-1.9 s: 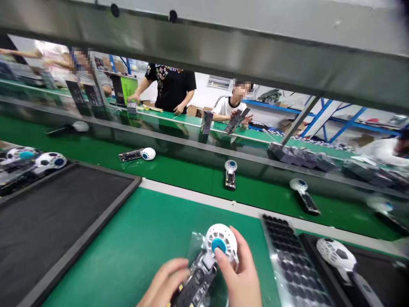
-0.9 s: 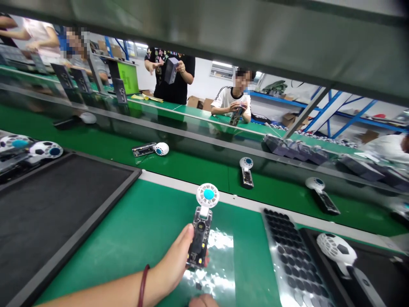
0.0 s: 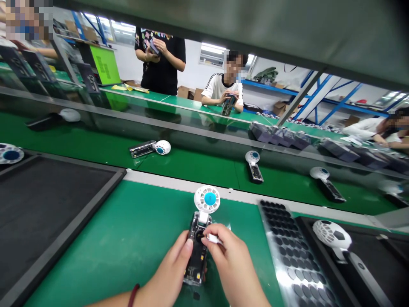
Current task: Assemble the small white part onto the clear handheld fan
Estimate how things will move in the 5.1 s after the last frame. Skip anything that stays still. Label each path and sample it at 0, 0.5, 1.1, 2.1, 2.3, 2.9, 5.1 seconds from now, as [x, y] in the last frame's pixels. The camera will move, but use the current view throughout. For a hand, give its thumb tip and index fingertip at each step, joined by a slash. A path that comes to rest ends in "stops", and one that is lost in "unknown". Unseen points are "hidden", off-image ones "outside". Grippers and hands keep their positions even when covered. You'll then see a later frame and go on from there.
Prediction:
clear handheld fan with white head: [201, 232] [203, 230] [203, 228] [197, 241] [201, 245] [205, 246] [194, 158]
clear handheld fan with white head: [150, 149] [150, 149] [150, 149] [150, 149] [150, 149] [150, 149] [223, 202]
white USB cable: [212, 238] [210, 237] [206, 239] [221, 245] [217, 246] [210, 254] hidden
left hand: [192, 238]/[201, 229] [195, 238]/[203, 231] [195, 239]/[202, 232] [196, 242]/[203, 237] [196, 237]/[201, 234] [200, 240]/[201, 240] [217, 204]/[212, 198]
right hand: [208, 240]/[201, 239] [211, 238]/[200, 239] [209, 239]/[198, 241] [222, 243]/[216, 246] [219, 251]/[212, 243] [213, 261]/[207, 261] unknown

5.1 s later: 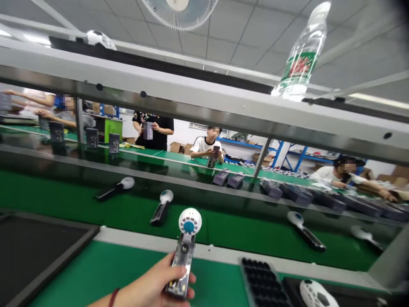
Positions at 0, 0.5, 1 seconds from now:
clear handheld fan with white head: [184, 252] [176, 280] outside

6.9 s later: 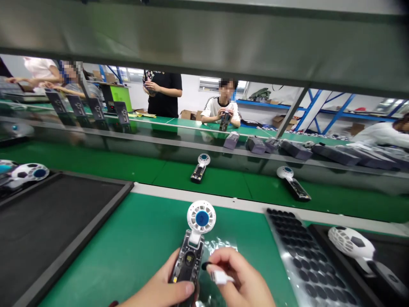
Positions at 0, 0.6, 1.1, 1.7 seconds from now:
white USB cable: [220, 277] [227, 257] [213, 281] [204, 289]
small black round pad: [206, 266] [206, 243] [193, 263] hidden
left hand: [194, 284]/[198, 253] [199, 294]/[199, 253] [198, 291]/[198, 257] [199, 295]/[199, 255]
right hand: [213, 267]/[208, 267] [211, 242]/[207, 244] [202, 267]/[192, 272] [201, 266]/[188, 270]

